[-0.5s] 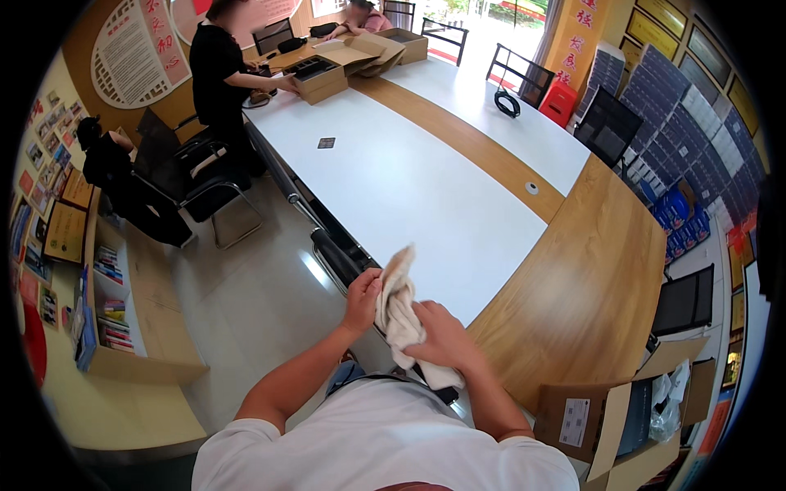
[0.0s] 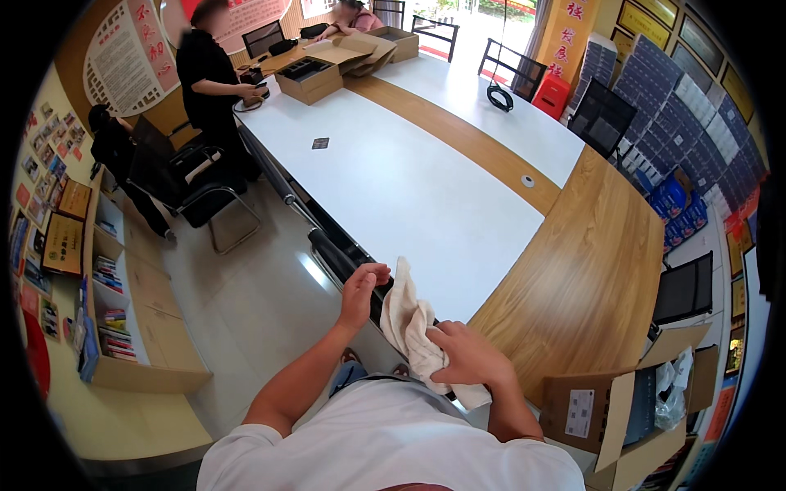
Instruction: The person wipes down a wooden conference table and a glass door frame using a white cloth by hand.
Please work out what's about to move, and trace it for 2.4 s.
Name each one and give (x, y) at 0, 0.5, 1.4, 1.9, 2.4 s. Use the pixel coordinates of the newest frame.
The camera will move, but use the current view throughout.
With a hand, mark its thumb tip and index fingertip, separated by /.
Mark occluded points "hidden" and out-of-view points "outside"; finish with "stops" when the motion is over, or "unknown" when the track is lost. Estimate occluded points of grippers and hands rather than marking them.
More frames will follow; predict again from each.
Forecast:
white cloth: (418, 334) (394, 324) (403, 343) (416, 350) (421, 354)
right hand: (433, 371)/(426, 338) (413, 364)/(399, 326) (425, 376)/(414, 343) (440, 386)/(428, 352) (440, 387)/(432, 355)

